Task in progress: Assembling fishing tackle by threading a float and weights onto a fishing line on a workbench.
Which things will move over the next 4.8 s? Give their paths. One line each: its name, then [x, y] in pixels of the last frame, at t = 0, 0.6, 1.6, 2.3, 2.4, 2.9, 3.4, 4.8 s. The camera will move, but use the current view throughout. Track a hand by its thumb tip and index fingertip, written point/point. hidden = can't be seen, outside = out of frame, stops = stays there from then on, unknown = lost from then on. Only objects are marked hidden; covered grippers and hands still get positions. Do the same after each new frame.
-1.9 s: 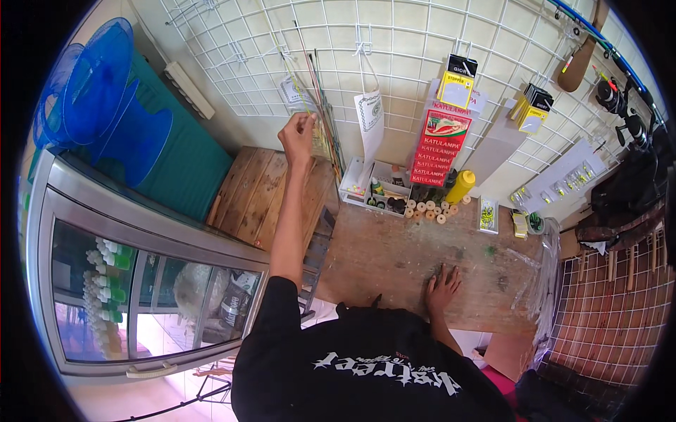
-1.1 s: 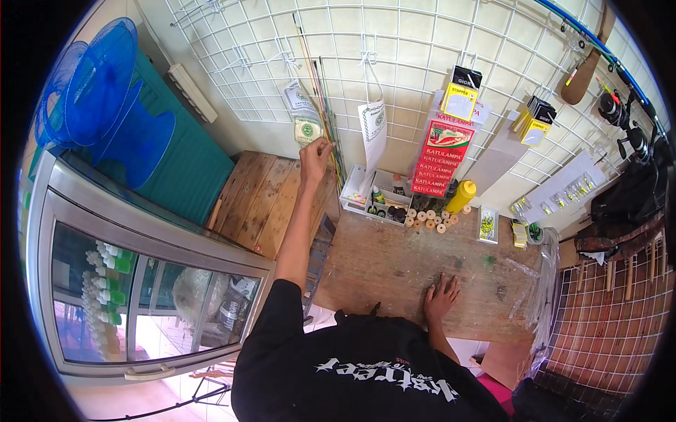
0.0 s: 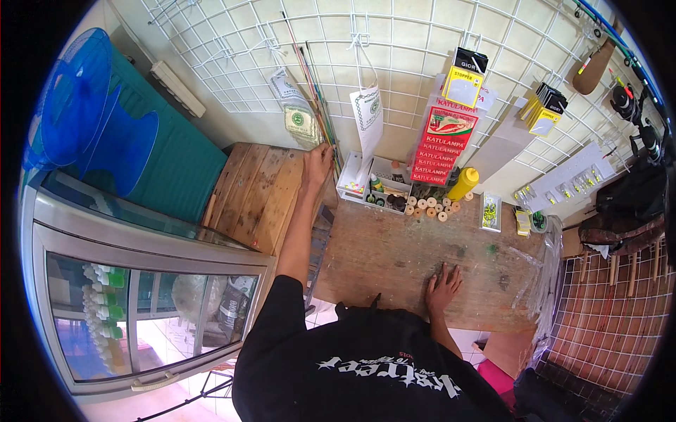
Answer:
left hand: [332, 149]/[330, 153] [328, 151]/[326, 150] [327, 163]/[324, 156] [324, 153]/[320, 154] [323, 152]/[318, 153] [322, 157]/[321, 154] [320, 175]/[319, 170] [325, 157]/[323, 151]

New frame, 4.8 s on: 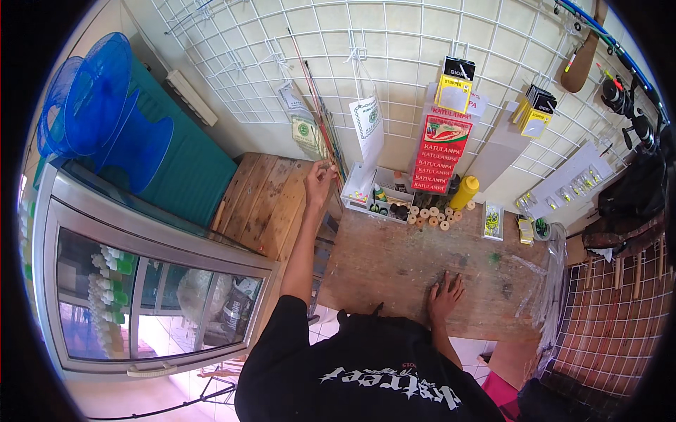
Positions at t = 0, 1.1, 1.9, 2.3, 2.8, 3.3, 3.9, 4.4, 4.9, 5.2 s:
green fishing rod with wooden handle: [320, 142] [315, 152] [311, 124] [306, 115] [310, 113] [301, 113] [305, 93] [335, 59] [400, 23] [430, 35]
left hand: [331, 167]/[329, 161] [326, 179]/[330, 174] [325, 147]/[326, 142] [315, 121]/[317, 113] [312, 70]/[316, 61] outside unknown

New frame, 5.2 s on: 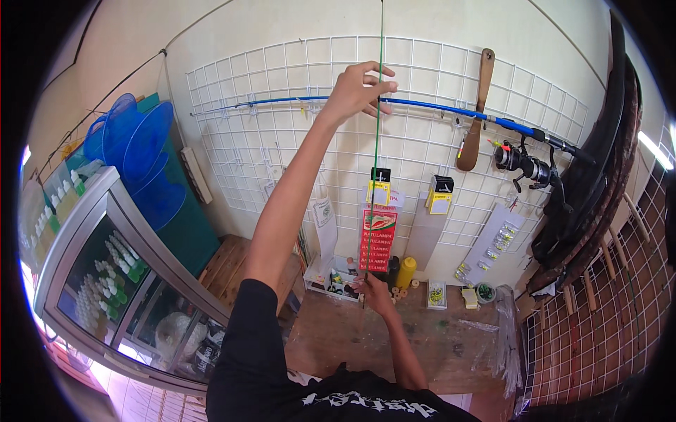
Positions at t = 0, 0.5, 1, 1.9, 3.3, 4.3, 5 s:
green fishing rod with wooden handle: [377, 148] [417, 166] [424, 190] [400, 228] [389, 236] stops
left hand: [396, 85]/[392, 78] [404, 147]/[394, 112] [389, 295]/[387, 278] [386, 314]/[385, 310] [359, 348]/[347, 330] [349, 356]/[340, 340] [345, 365]/[337, 353]
right hand: [362, 282]/[359, 277] [377, 281]/[374, 278] [369, 315]/[377, 301] [380, 338]/[383, 326] [387, 317]/[392, 305] [391, 312]/[395, 305] [384, 304]/[384, 294]

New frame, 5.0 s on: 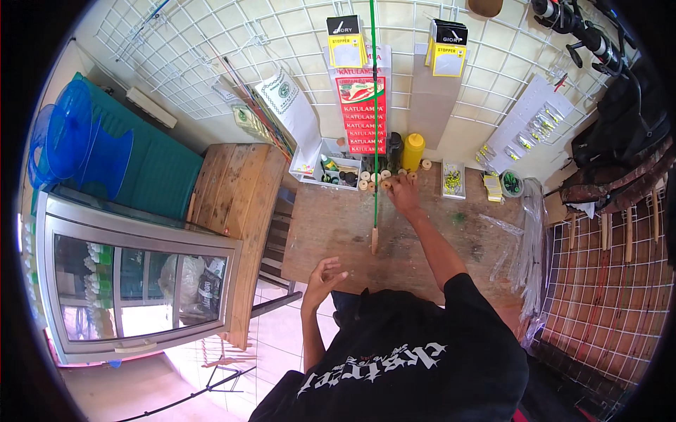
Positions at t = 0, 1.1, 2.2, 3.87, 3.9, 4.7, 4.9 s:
small wooden spool of fishing line: [389, 186] [398, 232] [384, 257] [379, 261] [378, 261] [381, 264] [370, 253]
left hand: [346, 275]/[338, 259] [396, 256]/[391, 231] [382, 264]/[386, 246] [381, 265]/[384, 251] [380, 264]/[383, 251] [379, 262]/[383, 252] [366, 250]/[369, 245]
right hand: [391, 190]/[391, 178] [400, 242]/[408, 228] [398, 262]/[402, 258] [390, 270]/[401, 260] [390, 269]/[400, 260] [400, 257]/[404, 249] [396, 264]/[396, 259]

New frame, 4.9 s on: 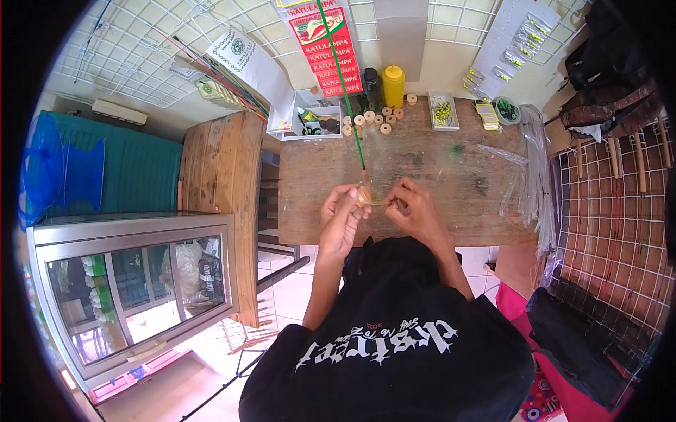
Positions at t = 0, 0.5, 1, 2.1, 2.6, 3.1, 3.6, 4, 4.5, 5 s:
small wooden spool of fishing line: [362, 197] [355, 198] [351, 197] [361, 198] [361, 200] [356, 210] [343, 216] [313, 206] [304, 200] hidden
yellow rubber band: [378, 204] [428, 179] hidden hidden hidden hidden hidden hidden hidden hidden
left hand: [356, 194]/[360, 188] [343, 196]/[349, 189] [334, 193]/[347, 184] [353, 197]/[352, 191] [361, 206]/[350, 194] [361, 217]/[349, 206] [342, 221]/[336, 212] [308, 200]/[303, 197] [309, 195]/[301, 192] [354, 200]/[348, 188]
right hand: [394, 205]/[392, 200] [423, 175]/[421, 175] [402, 182]/[402, 169] [389, 186]/[384, 178] [375, 204]/[367, 197] [386, 199]/[384, 199] [423, 180]/[420, 178] [491, 182]/[489, 174] [532, 201]/[528, 195] [428, 177]/[430, 178]

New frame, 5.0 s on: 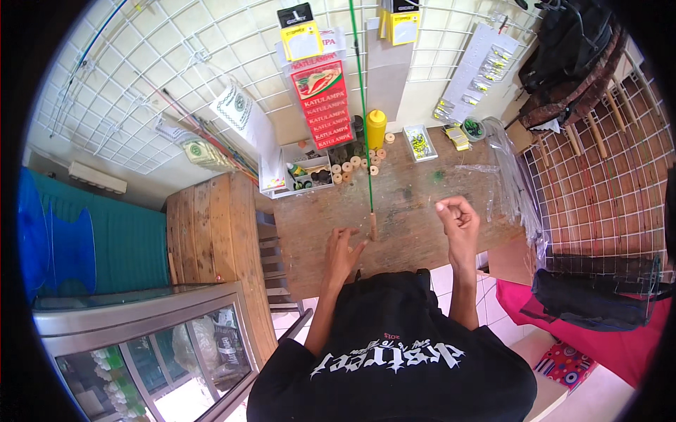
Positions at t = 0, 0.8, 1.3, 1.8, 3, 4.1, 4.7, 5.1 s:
green fishing rod with wooden handle: [363, 111] [363, 111] [363, 111] [363, 111] [363, 111] [363, 111] [368, 60] [373, 53]
left hand: [361, 243]/[352, 232] [365, 221]/[368, 215] [331, 206]/[329, 197] [360, 196]/[356, 194] [371, 180]/[366, 179] [375, 169]/[371, 166] [365, 121]/[362, 117] [369, 82]/[366, 77]
right hand: [438, 206]/[439, 206] [386, 235]/[389, 235] [391, 232]/[393, 233] [391, 241]/[390, 220] [396, 244]/[395, 219] [383, 187]/[385, 161] [371, 143]/[368, 135] [367, 126]/[365, 119]

